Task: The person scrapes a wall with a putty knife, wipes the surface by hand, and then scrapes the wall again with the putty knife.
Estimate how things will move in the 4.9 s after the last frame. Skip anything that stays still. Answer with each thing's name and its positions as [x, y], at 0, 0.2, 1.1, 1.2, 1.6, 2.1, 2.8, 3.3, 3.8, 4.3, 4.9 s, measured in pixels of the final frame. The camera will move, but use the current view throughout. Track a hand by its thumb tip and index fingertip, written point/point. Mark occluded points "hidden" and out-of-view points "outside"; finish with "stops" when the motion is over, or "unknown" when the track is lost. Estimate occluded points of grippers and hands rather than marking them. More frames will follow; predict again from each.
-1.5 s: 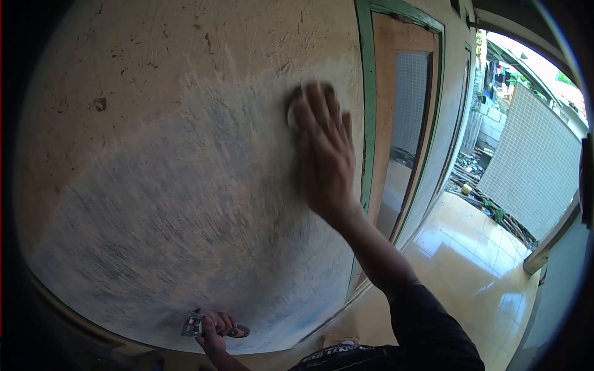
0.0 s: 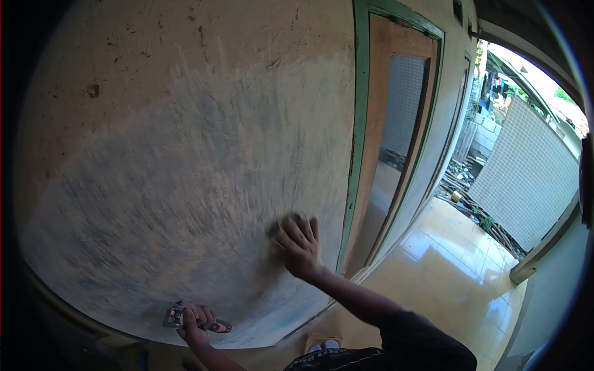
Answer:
metal putty knife with dark handle: [194, 319] [193, 320] [192, 321] [192, 321] [193, 321] [196, 324] [317, 306] [317, 295] [356, 278] [364, 189] [359, 160]
small folded piece of sandpaper: [282, 232] [296, 165] [246, 190] [281, 109] [310, 119] [305, 73] [328, 241] [333, 295] [367, 263] [387, 190] [376, 161]
left hand: [182, 310]/[191, 317] [186, 310]/[194, 318] [184, 309]/[194, 317] [185, 311]/[194, 318] [185, 308]/[191, 318] [189, 313]/[200, 320] [326, 295]/[333, 296] [321, 281]/[333, 292] [373, 265]/[365, 258] [375, 168]/[386, 175] [370, 148]/[372, 166]
right hand: [282, 241]/[272, 228] [291, 180]/[288, 151] [268, 203]/[241, 184] [287, 136]/[280, 95] [306, 143]/[312, 107] [310, 110]/[303, 68] [333, 301]/[321, 297] [328, 317]/[342, 293] [350, 303]/[379, 273] [372, 232]/[374, 202] [363, 213]/[367, 177]

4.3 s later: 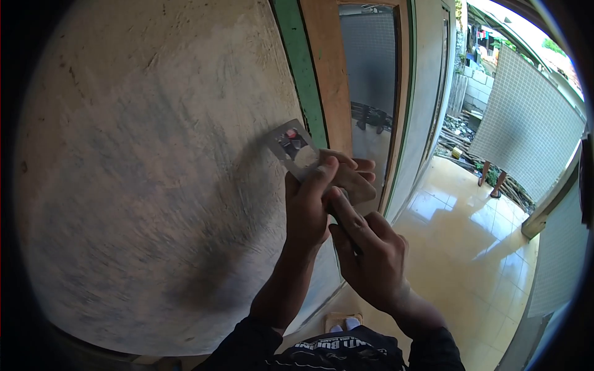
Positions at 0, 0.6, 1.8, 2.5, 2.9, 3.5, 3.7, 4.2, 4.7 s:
metal putty knife with dark handle: [321, 182] [307, 147] [307, 152] [300, 126] [292, 77] [297, 156] [294, 107] [284, 131] [292, 74]
small folded piece of sandpaper: [351, 180] [329, 144] hidden hidden hidden hidden hidden hidden hidden
left hand: [330, 154]/[348, 159] [319, 128]/[325, 151] [318, 136]/[324, 162] [309, 109]/[316, 135] [308, 71]/[318, 96] [308, 139]/[313, 167] [308, 97]/[315, 128] [297, 127]/[305, 153] [309, 64]/[315, 90]
right hand: [343, 232]/[338, 195] [326, 212]/[322, 166] [333, 210]/[325, 164] [330, 185]/[318, 137] [330, 149]/[317, 97] [330, 209]/[316, 162] [331, 183]/[317, 127] [321, 205]/[304, 149] [333, 148]/[316, 98]

